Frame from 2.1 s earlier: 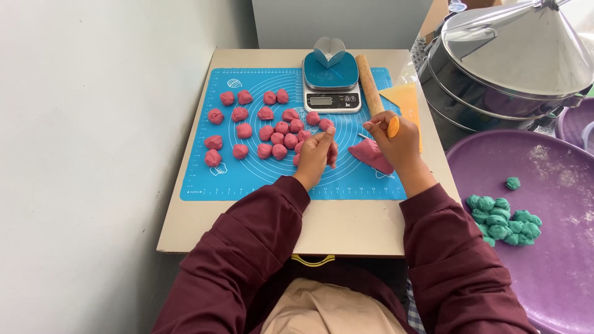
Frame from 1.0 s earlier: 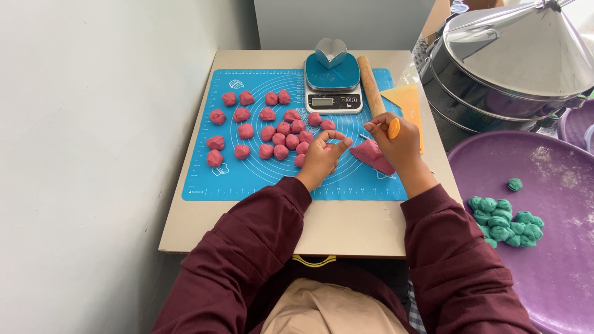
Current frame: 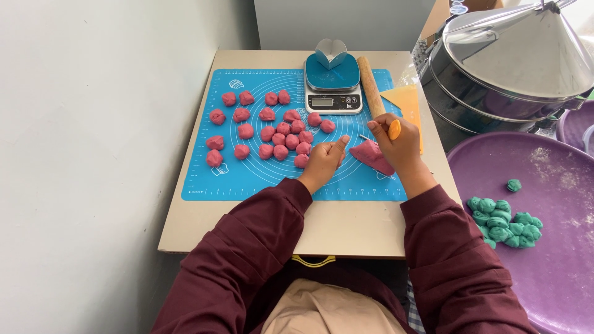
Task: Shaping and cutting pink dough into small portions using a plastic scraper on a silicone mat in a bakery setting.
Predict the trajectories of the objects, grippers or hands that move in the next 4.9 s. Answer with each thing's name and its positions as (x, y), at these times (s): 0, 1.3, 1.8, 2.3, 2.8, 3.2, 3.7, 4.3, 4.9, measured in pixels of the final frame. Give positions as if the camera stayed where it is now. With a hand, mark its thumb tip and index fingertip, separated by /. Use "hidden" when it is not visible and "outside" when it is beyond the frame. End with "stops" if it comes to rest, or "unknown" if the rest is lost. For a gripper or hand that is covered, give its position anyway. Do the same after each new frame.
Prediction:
small orange plastic scraper: (394, 130) (397, 131) (398, 130) (413, 134) (409, 126) (409, 125) (400, 126) (418, 123) (409, 127)
small pink dough ball: (340, 154) (341, 157) (344, 177) (350, 180) (348, 170) (298, 126) (301, 136) stops
large pink dough piece: (371, 156) (371, 156) (371, 156) (371, 156) (371, 156) (371, 156) (371, 156) (382, 162) (384, 180)
left hand: (347, 137)/(341, 164) (348, 138)/(344, 166) (349, 180)/(355, 177) (323, 154)/(339, 144) (347, 179)/(354, 157) (297, 126)/(296, 102) (363, 176)/(368, 139) (373, 172)/(383, 144) (381, 192)/(388, 170)
right hand: (372, 119)/(373, 123) (375, 117)/(375, 124) (377, 117)/(376, 126) (404, 120)/(393, 113) (406, 111)/(393, 108) (403, 109)/(404, 101) (408, 111)/(424, 97) (434, 108)/(443, 94) (427, 110)/(430, 96)

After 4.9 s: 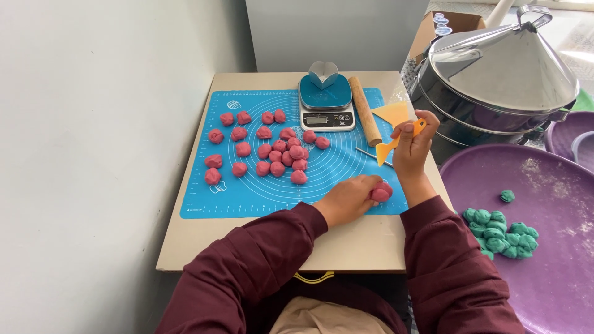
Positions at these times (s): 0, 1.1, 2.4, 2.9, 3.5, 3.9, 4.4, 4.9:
small orange plastic scraper: (398, 140) (364, 171) (381, 156) (377, 158) stops
large pink dough piece: (377, 191) (356, 179) (347, 174) (359, 192) (352, 187) (349, 182) (352, 180) (352, 177)
left hand: (375, 203)/(381, 182) (362, 183)/(350, 172) (358, 180)/(355, 162) (372, 200)/(371, 191) (364, 193)/(358, 183) (355, 190)/(354, 178) (348, 180)/(354, 172) (349, 182)/(348, 172)
right hand: (414, 124)/(416, 111) (374, 149)/(367, 152) (404, 130)/(394, 131) (394, 129)/(387, 131) stops

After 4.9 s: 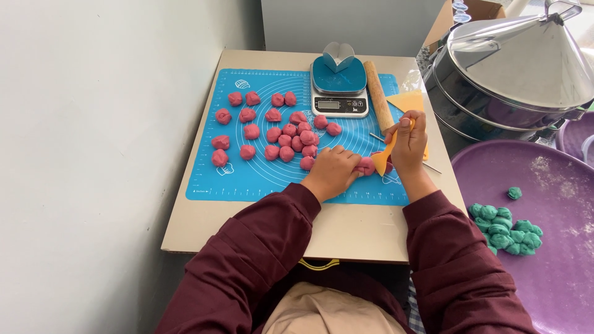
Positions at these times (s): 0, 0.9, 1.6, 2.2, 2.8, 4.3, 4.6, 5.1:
small orange plastic scraper: (390, 148) (390, 147) (390, 148) (390, 148) (389, 148) (366, 154) (364, 156) (371, 157)
large pink dough piece: (365, 166) (368, 173) (371, 171) (373, 174) (371, 170) (349, 152) (349, 150) (356, 150)
left hand: (360, 171)/(359, 161) (367, 183)/(364, 165) (372, 175)/(370, 160) (372, 182)/(375, 154) (365, 169)/(379, 162) (366, 168)/(354, 130) (356, 168)/(354, 118) (362, 159)/(364, 153)
right hand: (411, 119)/(402, 118) (410, 119)/(401, 119) (409, 122)/(400, 121) (409, 122)/(399, 121) (408, 122)/(398, 121) (349, 154)/(343, 134) (339, 160)/(341, 136) (353, 147)/(352, 138)

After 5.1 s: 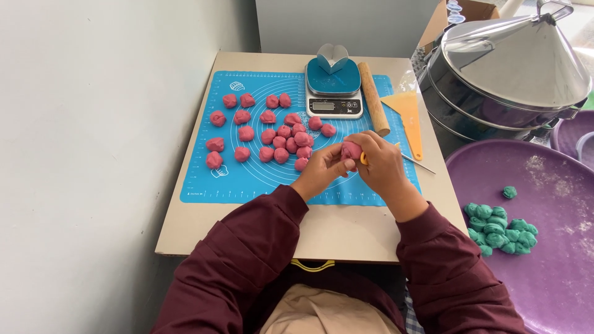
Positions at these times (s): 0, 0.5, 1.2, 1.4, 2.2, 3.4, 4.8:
large pink dough piece: (350, 151) (339, 147) (336, 142) (341, 147) (346, 152) (348, 153) (349, 161)
left hand: (356, 161)/(358, 154) (347, 147)/(343, 156) (332, 146)/(337, 133) (344, 158)/(346, 138) (355, 151)/(356, 134) (355, 154)/(355, 138) (355, 159)/(359, 165)
right hand: (347, 149)/(345, 139) (341, 158)/(339, 132) (331, 163)/(341, 125) (334, 163)/(344, 132) (350, 154)/(343, 138) (356, 159)/(348, 140) (350, 164)/(354, 145)

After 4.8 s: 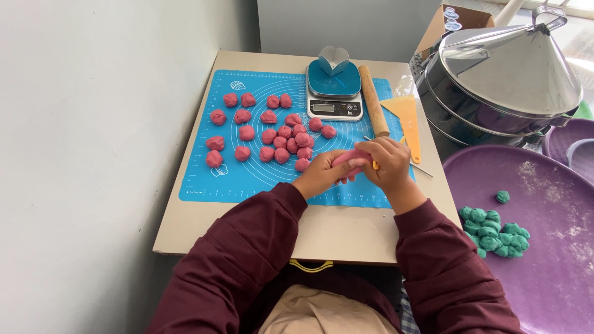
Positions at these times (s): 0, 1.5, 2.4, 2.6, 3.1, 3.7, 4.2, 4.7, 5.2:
small orange plastic scraper: (376, 165) (372, 176) (367, 170) (372, 172) (373, 162) (365, 165) (365, 168) (369, 156) (377, 150)
large pink dough piece: (351, 161) (349, 174) (348, 166) (348, 167) (351, 160) (336, 167) (326, 158) (321, 150) (317, 178)
left hand: (357, 160)/(361, 166) (365, 184)/(370, 160) (361, 177)/(361, 156) (359, 176)/(358, 137) (359, 172)/(358, 159) (361, 171)/(360, 150) (346, 142)/(341, 162) (338, 135)/(331, 160) (354, 160)/(358, 135)
right hand: (353, 164)/(356, 146) (354, 162)/(361, 166) (346, 161)/(347, 155) (355, 165)/(351, 156) (354, 165)/(354, 144) (348, 164)/(349, 143) (340, 186)/(343, 150) (347, 158)/(353, 139) (356, 149)/(359, 134)

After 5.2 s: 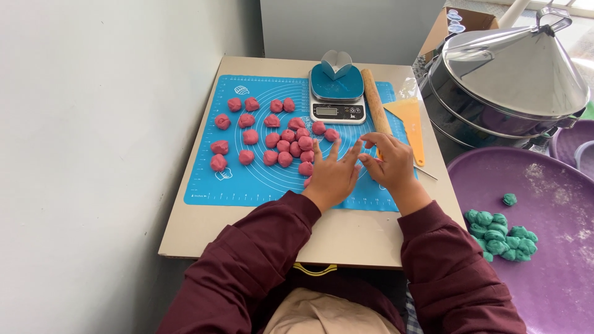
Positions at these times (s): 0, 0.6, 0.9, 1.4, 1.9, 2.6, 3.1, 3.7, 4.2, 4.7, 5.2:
small orange plastic scraper: (380, 154) (378, 153) (382, 152) (384, 149) (395, 145) (393, 150) (387, 150) (393, 146) (395, 143) (399, 142) (410, 138)
large pink dough piece: (320, 182) (330, 195) (333, 207) (338, 231) (369, 182) (364, 185) (369, 187) (354, 191) (355, 218) (385, 218) (379, 194)
left hand: (357, 164)/(361, 139) (389, 229)/(366, 183) (386, 220)/(379, 184) (392, 247)/(384, 207) (372, 161)/(375, 151) (357, 190)/(360, 174) (378, 199)/(374, 181) (407, 193)/(380, 152) (409, 273)/(391, 213) (385, 227)/(386, 214) (368, 213)/(370, 182)
right hand: (359, 153)/(362, 138) (360, 148)/(361, 138) (364, 147)/(364, 137) (368, 147)/(366, 136) (383, 133)/(377, 130) (381, 134)/(373, 139) (372, 135)/(370, 142) (378, 134)/(377, 139) (378, 132)/(379, 136) (386, 129)/(382, 137) (398, 124)/(394, 132)

